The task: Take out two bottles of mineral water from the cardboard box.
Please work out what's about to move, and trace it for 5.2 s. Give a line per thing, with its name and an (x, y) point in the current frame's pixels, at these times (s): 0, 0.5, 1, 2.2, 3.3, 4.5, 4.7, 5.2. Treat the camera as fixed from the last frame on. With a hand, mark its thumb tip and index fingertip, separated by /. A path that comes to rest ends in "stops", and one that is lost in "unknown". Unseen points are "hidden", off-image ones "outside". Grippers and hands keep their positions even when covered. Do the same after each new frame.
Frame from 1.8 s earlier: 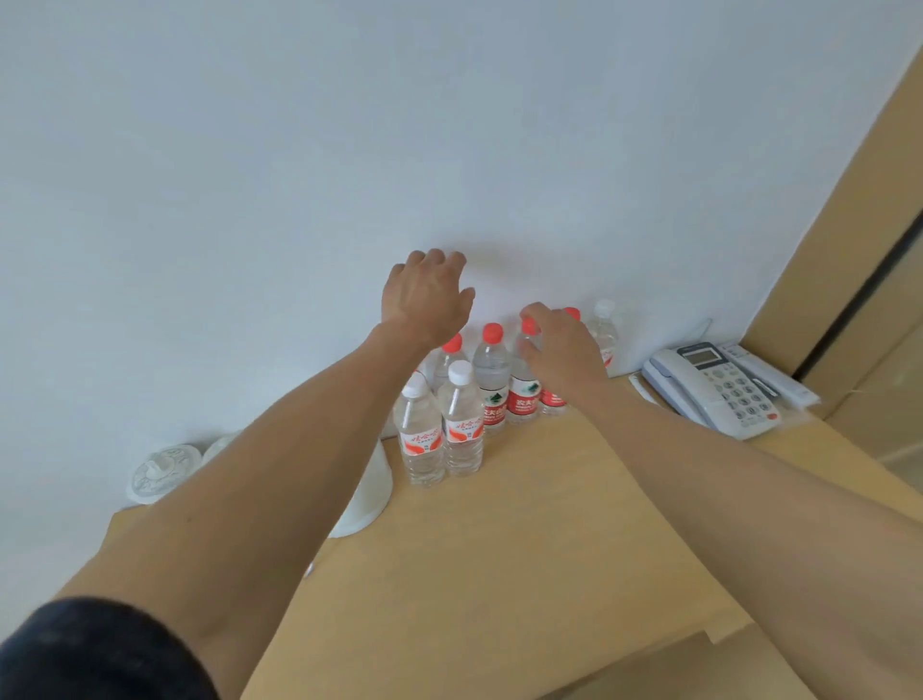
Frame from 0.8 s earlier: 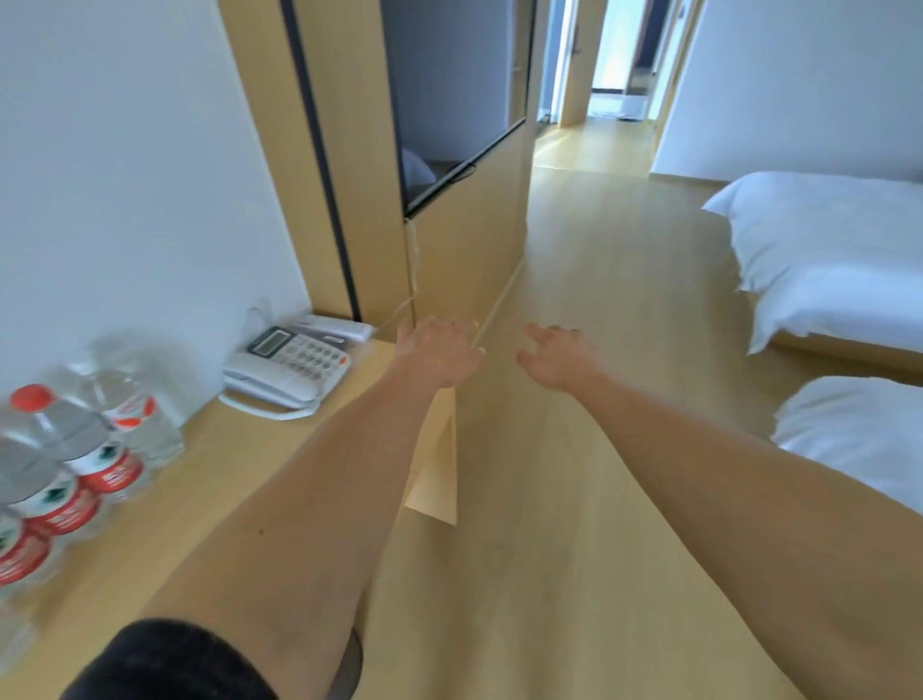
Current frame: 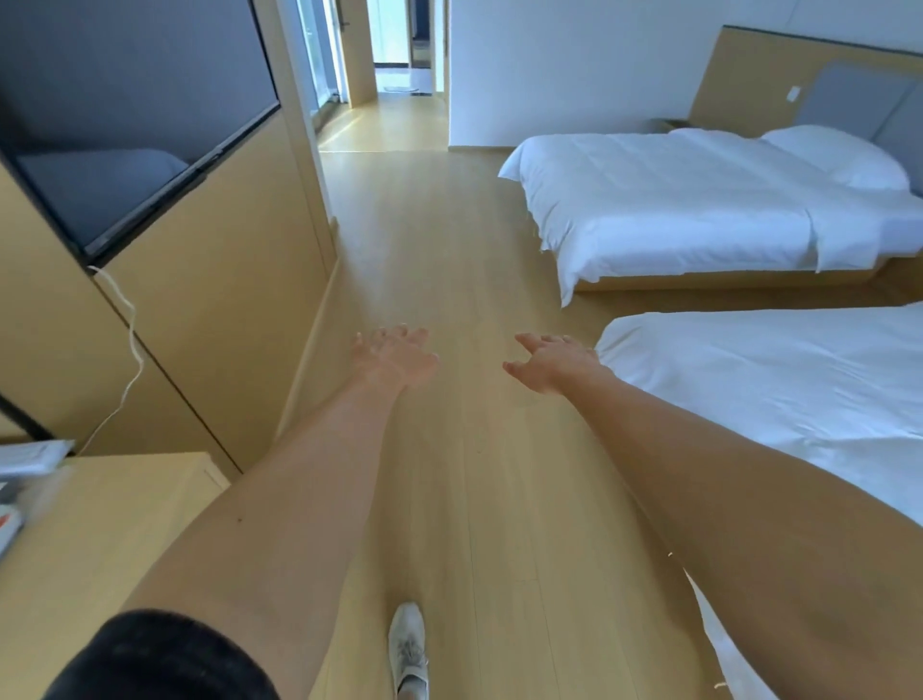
left hand: (428, 352)/(422, 326) (410, 260)/(413, 246) (424, 220)/(425, 210) (451, 153)/(450, 151) (450, 113)/(448, 112) (443, 89)/(444, 89) (445, 86)/(446, 86) (460, 73)/(461, 73)
right hand: (505, 360)/(521, 331) (461, 262)/(477, 244) (460, 222)/(474, 210) (471, 157)/(481, 156) (462, 116)/(469, 115) (454, 90)/(460, 90) (456, 88)/(462, 88) (468, 76)/(474, 77)

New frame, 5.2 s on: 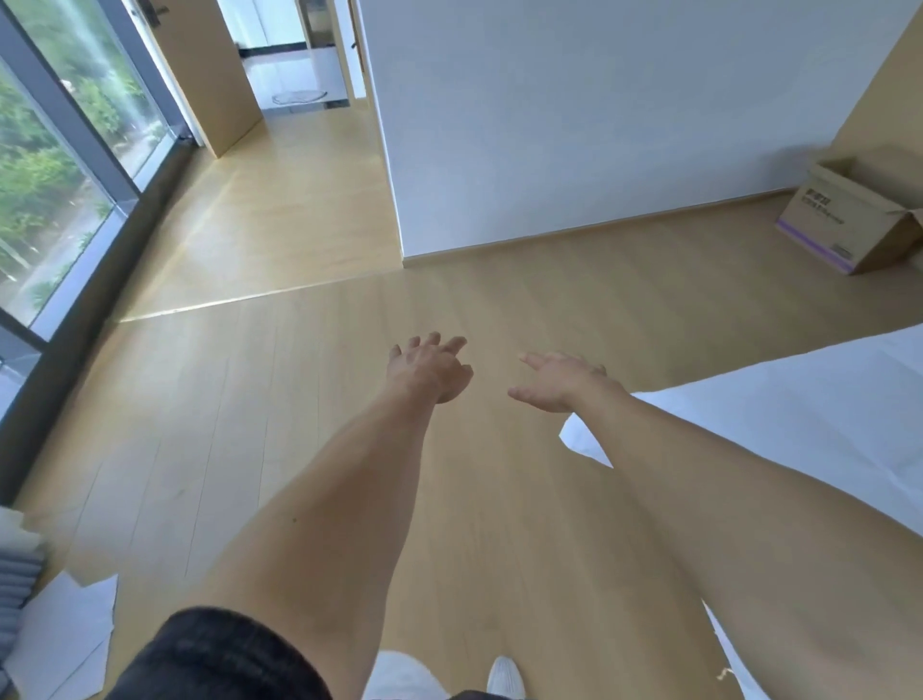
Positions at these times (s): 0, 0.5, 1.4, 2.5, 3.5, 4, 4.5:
left hand: (464, 363)/(459, 335) (503, 259)/(509, 244) (562, 169)/(567, 163) (711, 108)/(718, 107) (810, 82)/(821, 80) (850, 80)/(859, 79) (888, 67)/(895, 68)
right hand: (509, 387)/(524, 352) (540, 278)/(558, 262) (580, 184)/(597, 179) (723, 119)/(744, 120) (827, 89)/(847, 92) (871, 82)/(886, 87) (905, 71)/(918, 77)

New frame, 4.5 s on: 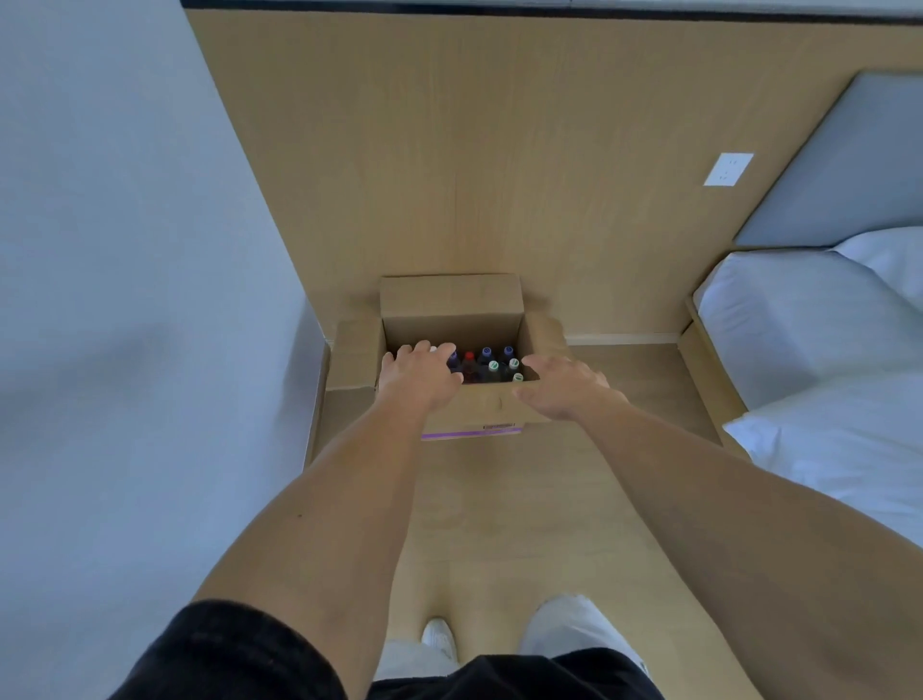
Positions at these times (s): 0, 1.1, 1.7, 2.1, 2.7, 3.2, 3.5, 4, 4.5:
white-capped water bottle with red and white label: (409, 357) (409, 357) (409, 357) (409, 357) (409, 363) (415, 368) (413, 355) (432, 295) (471, 248)
white-capped water bottle with red and white label: (433, 358) (433, 358) (433, 358) (433, 358) (431, 365) (431, 366) (431, 346) (457, 298) (500, 255)
left hand: (455, 372)/(448, 346) (414, 284)/(408, 273) (413, 348)/(402, 329) (413, 364)/(398, 343) (409, 368)/(399, 356) (415, 373)/(408, 360) (419, 358)/(407, 349) (438, 280)/(435, 280) (481, 232)/(485, 242)
right hand: (521, 387)/(527, 363) (455, 292)/(460, 287) (439, 346)/(445, 336) (431, 364)/(437, 346) (433, 370)/(437, 356) (437, 369)/(436, 357) (434, 352)/(433, 338) (455, 283)/(454, 280) (493, 220)/(486, 243)

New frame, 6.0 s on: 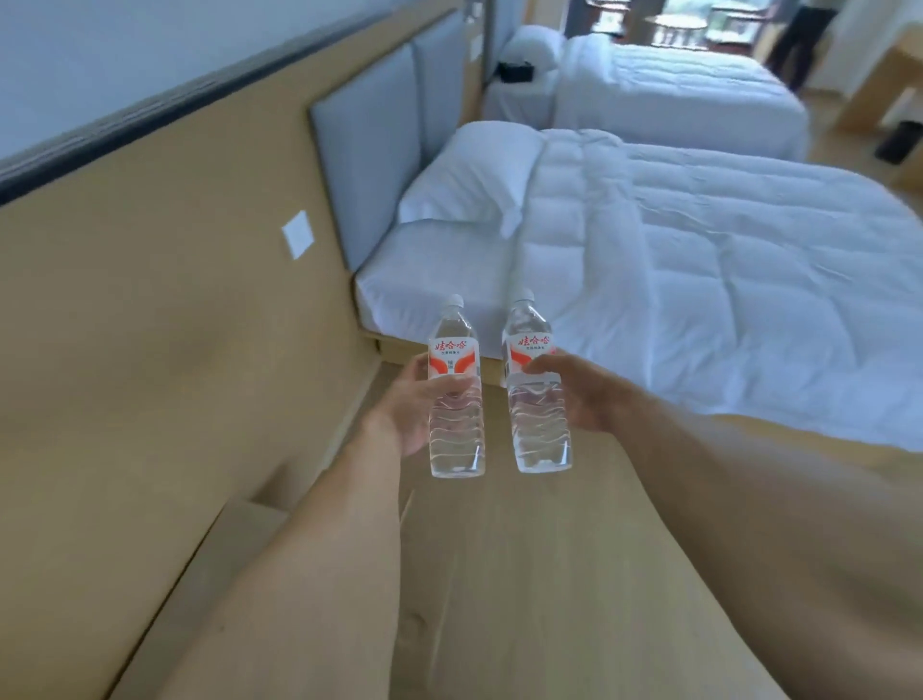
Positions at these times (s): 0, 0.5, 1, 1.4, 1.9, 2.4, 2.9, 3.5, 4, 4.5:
white-capped water bottle with red and white label: (454, 390) (697, 433) outside outside outside outside outside outside outside outside
white-capped water bottle with red and white label: (535, 385) (835, 462) outside outside outside outside outside outside outside outside
left hand: (480, 391)/(459, 363) (739, 438)/(701, 410) outside outside outside outside outside outside outside outside
right hand: (522, 377)/(512, 366) (826, 440)/(800, 440) outside outside outside outside outside outside outside outside

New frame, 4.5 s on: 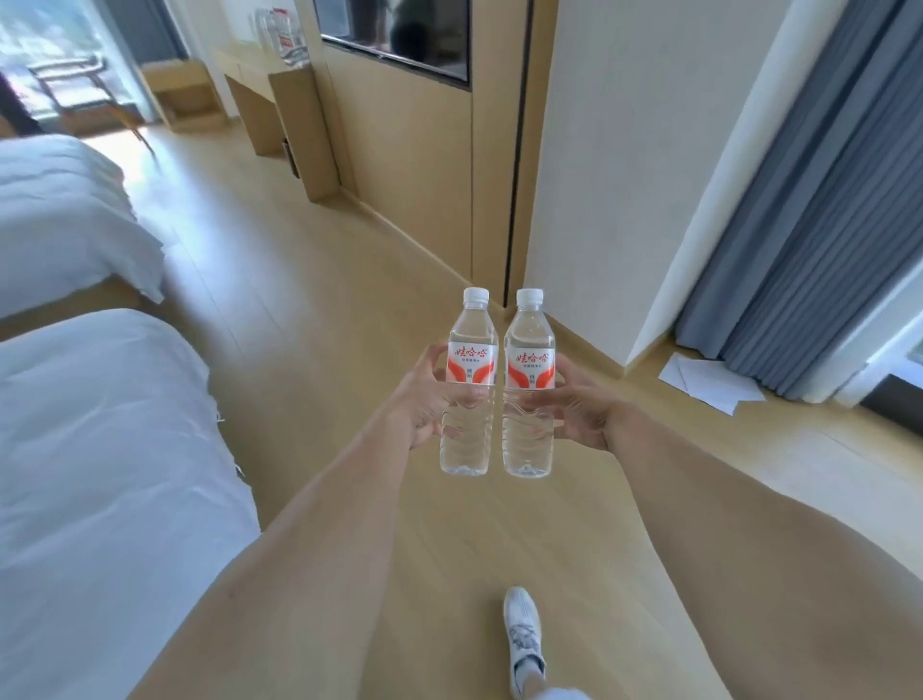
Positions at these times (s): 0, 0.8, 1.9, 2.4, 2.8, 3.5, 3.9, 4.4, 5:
white-capped water bottle with red and white label: (469, 384) (394, 257) (268, 159) (250, 129) (229, 117) (196, 95) (196, 85) (185, 77) (170, 63)
white-capped water bottle with red and white label: (529, 385) (432, 252) (295, 156) (277, 124) (255, 113) (222, 90) (220, 84) (206, 73) (189, 60)
left hand: (490, 400)/(466, 351) (410, 259)/(384, 240) (277, 159)/(259, 149) (258, 127)/(241, 121) (235, 116)/(224, 110) (202, 93)/(191, 89) (202, 81)/(191, 82) (190, 74)/(183, 74) (174, 60)/(170, 61)
right hand: (515, 411)/(519, 361) (428, 260)/(422, 245) (293, 160)/(288, 153) (272, 125)/(271, 124) (250, 114)/(251, 113) (218, 92)/(219, 90) (215, 83)/(218, 86) (201, 72)/(204, 75) (185, 60)/(187, 60)

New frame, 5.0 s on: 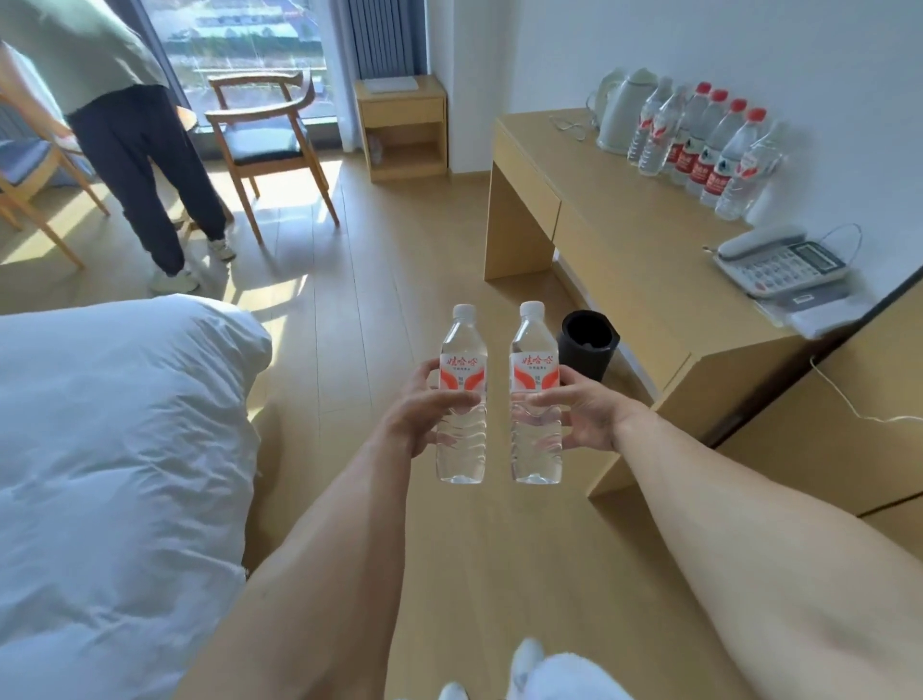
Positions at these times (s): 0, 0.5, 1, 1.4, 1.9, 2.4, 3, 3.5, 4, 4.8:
white-capped water bottle with red and white label: (461, 395) (476, 274) (518, 201) (544, 168) (565, 141) (616, 124) (658, 127) (665, 126) (665, 133) (663, 123)
white-capped water bottle with red and white label: (535, 394) (525, 283) (557, 218) (577, 190) (594, 163) (639, 154) (683, 157) (692, 155) (687, 166) (680, 142)
left hand: (483, 405)/(460, 366) (491, 278)/(474, 259) (533, 204)/(518, 193) (555, 174)/(550, 164) (572, 149)/(577, 141) (619, 133)/(633, 125) (654, 142)/(670, 131) (657, 147)/(676, 127) (656, 152)/(680, 131) (675, 113)/(694, 96)
right hand: (524, 409)/(521, 376) (517, 289)/(514, 274) (550, 220)/(550, 214) (566, 190)/(575, 187) (581, 159)/(598, 161) (623, 150)/(645, 154) (662, 159)/(690, 156) (669, 165)/(702, 150) (664, 174)/(698, 161) (679, 140)/(705, 127)

